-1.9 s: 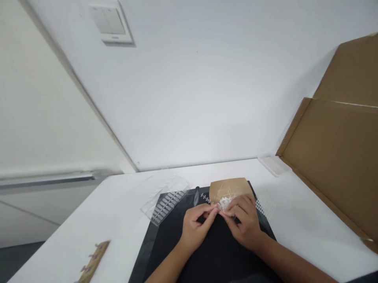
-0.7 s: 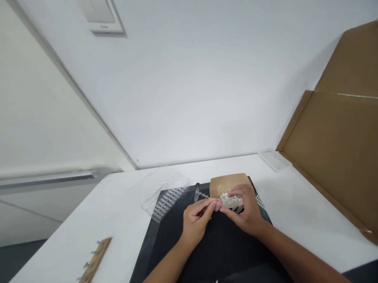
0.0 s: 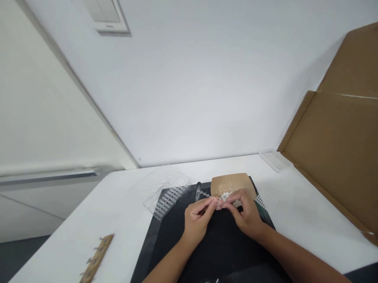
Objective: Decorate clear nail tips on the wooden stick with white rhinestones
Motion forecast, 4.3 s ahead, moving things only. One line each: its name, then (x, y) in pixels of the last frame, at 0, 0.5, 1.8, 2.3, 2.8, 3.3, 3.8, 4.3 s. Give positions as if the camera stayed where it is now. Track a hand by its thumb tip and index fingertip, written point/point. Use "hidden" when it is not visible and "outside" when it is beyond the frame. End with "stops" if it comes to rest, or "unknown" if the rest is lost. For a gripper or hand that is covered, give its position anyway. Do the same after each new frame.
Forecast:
left hand: (216, 202)/(219, 199) (214, 198)/(217, 197) (212, 197)/(215, 196) (211, 196)/(214, 195) (211, 196)/(214, 195) stops
right hand: (227, 203)/(228, 204) (231, 203)/(222, 203) (227, 204)/(229, 197) (228, 203)/(225, 203) (229, 204)/(224, 203) (231, 207)/(227, 214) (230, 205)/(229, 203) (225, 205)/(229, 206)

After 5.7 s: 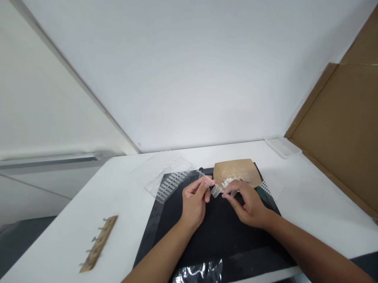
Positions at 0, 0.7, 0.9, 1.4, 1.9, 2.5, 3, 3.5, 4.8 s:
left hand: (208, 178)/(211, 178) (209, 178)/(212, 177) (209, 178)/(212, 178) (209, 178)/(213, 179) (209, 179)/(213, 179) (209, 178)/(212, 178) (209, 180)/(213, 178) (214, 184)/(214, 183) (215, 182)/(216, 183)
right hand: (230, 195)/(226, 196) (231, 196)/(229, 189) (231, 196)/(227, 191) (233, 194)/(228, 201) (234, 193)/(232, 185) (237, 199)/(232, 202) (230, 198)/(230, 198) (230, 199)/(230, 200) (229, 195)/(224, 194)

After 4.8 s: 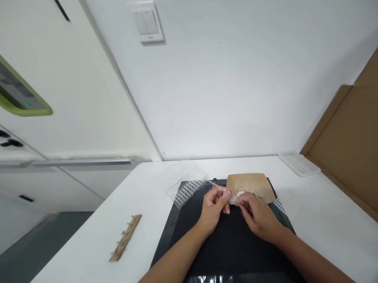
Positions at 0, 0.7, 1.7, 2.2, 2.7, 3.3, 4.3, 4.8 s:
left hand: (229, 192)/(230, 194) (228, 192)/(229, 193) (229, 194)/(230, 194) (228, 192)/(228, 193) (234, 196)/(233, 198) (236, 202)/(238, 202) (236, 203)/(236, 203) (235, 200)/(234, 203)
right hand: (242, 207)/(238, 205) (242, 207)/(236, 209) (244, 195)/(241, 196) (241, 212)/(240, 207) (236, 208)/(238, 199) (243, 197)/(242, 201) (236, 209)/(238, 197) (237, 209)/(237, 197)

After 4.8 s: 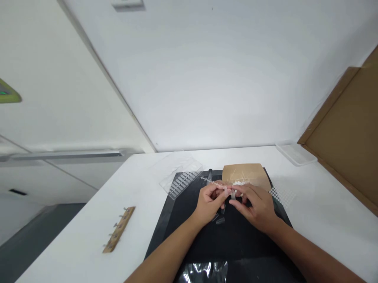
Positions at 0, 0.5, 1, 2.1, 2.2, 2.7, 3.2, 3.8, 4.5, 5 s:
clear plastic nail tip strip: (221, 186) (224, 194) (230, 190) (236, 196) (233, 193) (229, 185) (225, 184) (231, 193) (232, 197) (233, 199)
left hand: (230, 191)/(228, 194) (233, 200)/(235, 199) (232, 197)/(232, 197) (238, 203)/(240, 202) (235, 199)/(237, 198) (232, 194)/(232, 193) (225, 189)/(214, 168) (227, 194)/(236, 181) (230, 198)/(241, 195) (227, 195)/(238, 197)
right hand: (231, 200)/(231, 188) (239, 192)/(236, 198) (237, 198)/(234, 199) (243, 193)/(237, 199) (243, 192)/(239, 198) (236, 201)/(234, 203) (234, 199)/(232, 202) (234, 199)/(233, 203) (234, 199)/(235, 205) (231, 201)/(234, 198)

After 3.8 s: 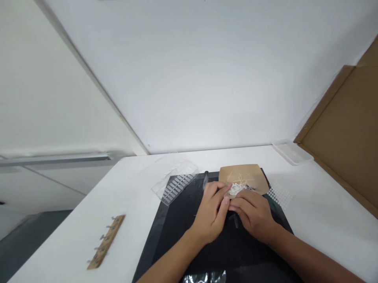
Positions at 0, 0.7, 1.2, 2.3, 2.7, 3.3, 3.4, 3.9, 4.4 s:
left hand: (225, 198)/(234, 184) (228, 203)/(239, 199) (224, 201)/(236, 201) (228, 201)/(234, 196) (228, 199)/(236, 198) (218, 188)/(221, 184) (219, 187)/(219, 180) (224, 197)/(229, 185) (228, 203)/(236, 186)

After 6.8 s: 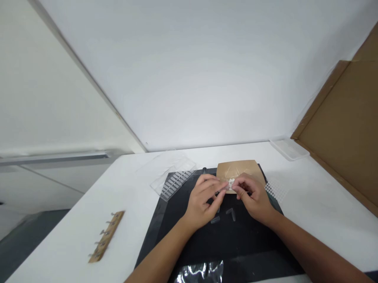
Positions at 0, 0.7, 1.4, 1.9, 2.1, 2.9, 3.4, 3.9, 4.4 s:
clear plastic nail tip strip: (230, 186) (233, 189) (234, 189) (231, 195) stops
left hand: (223, 190)/(231, 184) (228, 196)/(233, 189) (225, 192)/(230, 186) (228, 198)/(234, 193) (228, 197)/(233, 193) stops
right hand: (234, 185)/(234, 190) (235, 190)/(239, 197) (237, 190)/(238, 195) (231, 202)/(232, 207) (231, 199)/(230, 204) (230, 199)/(235, 198) (228, 197)/(231, 193) stops

